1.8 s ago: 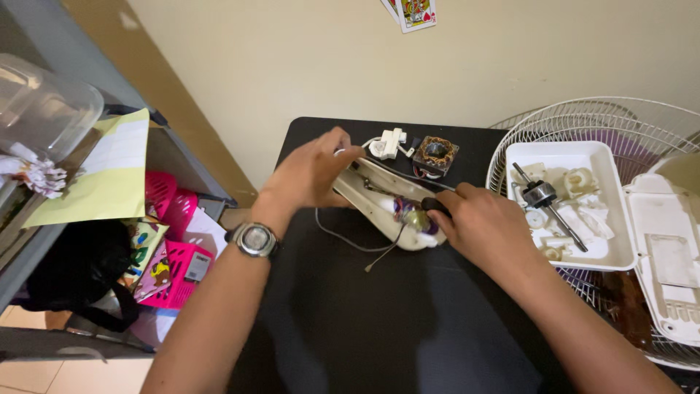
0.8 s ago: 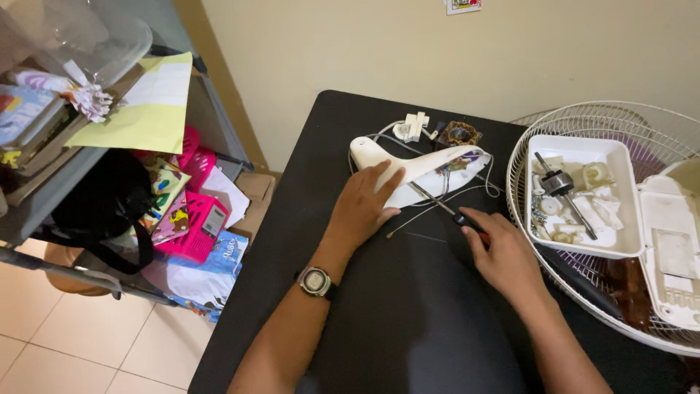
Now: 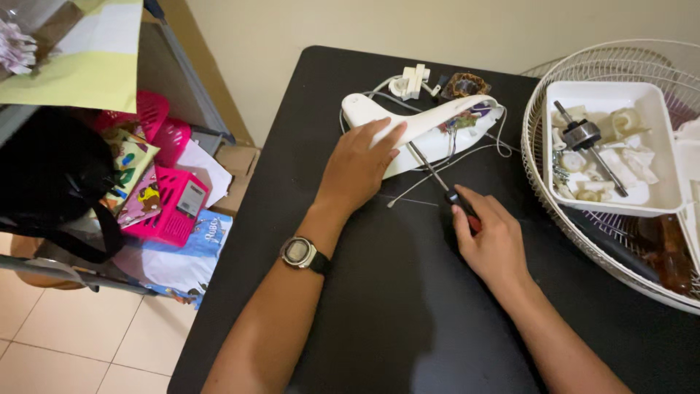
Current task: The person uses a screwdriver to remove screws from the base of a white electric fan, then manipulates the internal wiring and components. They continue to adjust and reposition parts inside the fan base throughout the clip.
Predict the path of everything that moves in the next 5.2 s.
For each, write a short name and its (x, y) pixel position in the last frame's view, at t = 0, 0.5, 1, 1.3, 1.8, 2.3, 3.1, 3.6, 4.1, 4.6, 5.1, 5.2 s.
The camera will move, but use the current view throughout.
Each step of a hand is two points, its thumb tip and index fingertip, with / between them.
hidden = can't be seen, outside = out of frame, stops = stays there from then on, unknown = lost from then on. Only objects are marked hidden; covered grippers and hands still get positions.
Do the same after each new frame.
red and black screwdriver: (450, 194) (449, 193) (445, 190) (443, 190) (443, 190) (448, 184) (449, 177) (445, 183) (455, 185) (463, 178) stops
right hand: (456, 208)/(459, 186) (454, 206)/(455, 185) (449, 209)/(452, 185) (447, 208)/(449, 184) (448, 210)/(451, 187) (444, 192)/(453, 182) (442, 181)/(449, 174) (435, 193)/(444, 187) (447, 175)/(443, 187) (438, 164)/(446, 168) (434, 159)/(438, 173) (441, 158)/(443, 174)

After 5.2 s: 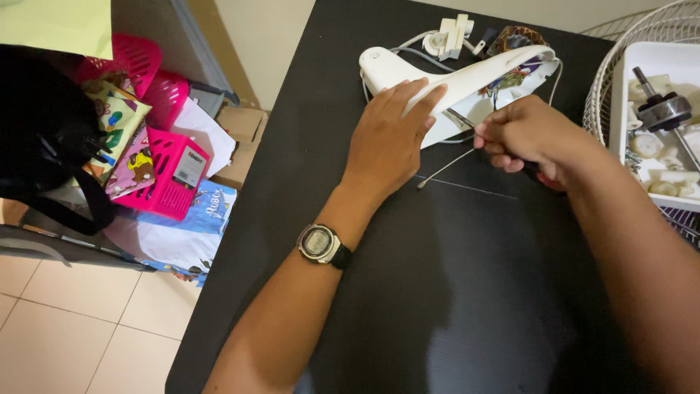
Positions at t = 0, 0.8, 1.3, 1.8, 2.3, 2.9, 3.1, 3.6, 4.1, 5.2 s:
white plastic fan base: (455, 90) (457, 89) (454, 88) (455, 86) (458, 84) (455, 87) (454, 88) (461, 98) (462, 111) (460, 124)
red and black screwdriver: (509, 152) (513, 150) (503, 151) (498, 154) (510, 148) (491, 169) (486, 171) (496, 163) (505, 177) (511, 202)
left hand: (432, 118)/(442, 85) (432, 118)/(443, 84) (431, 118)/(442, 84) (432, 121)/(441, 84) (432, 118)/(443, 84) (433, 119)/(443, 85) (432, 119)/(444, 84) (429, 112)/(431, 86) (427, 107)/(422, 94) (410, 97)/(391, 47)
right hand: (482, 128)/(483, 147) (479, 137)/(481, 131) (466, 128)/(462, 135) (466, 128)/(461, 145) (473, 128)/(467, 128) (457, 122)/(448, 134) (454, 123)/(446, 140) (478, 153)/(479, 151) (481, 158)/(485, 146) (502, 105)/(511, 85)

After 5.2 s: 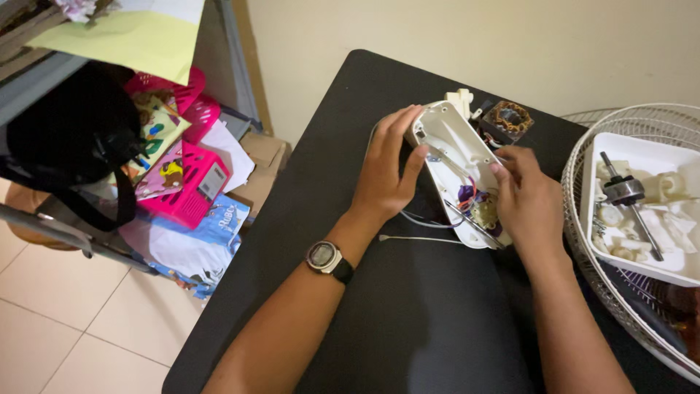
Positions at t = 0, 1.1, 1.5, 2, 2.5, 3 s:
white plastic fan base: (462, 175) (466, 171) (465, 168) (479, 169) stops
red and black screwdriver: (498, 241) (567, 272) stops
left hand: (427, 146)/(418, 106) (431, 148)/(422, 108) (433, 149)/(422, 109) (444, 162)/(434, 118) (446, 165)/(436, 123) (448, 166)/(438, 125)
right hand: (495, 167)/(503, 152) (475, 178)/(467, 164) (472, 174)/(455, 161) (453, 170)/(451, 154) (451, 173)/(449, 158) (461, 166)/(464, 153)

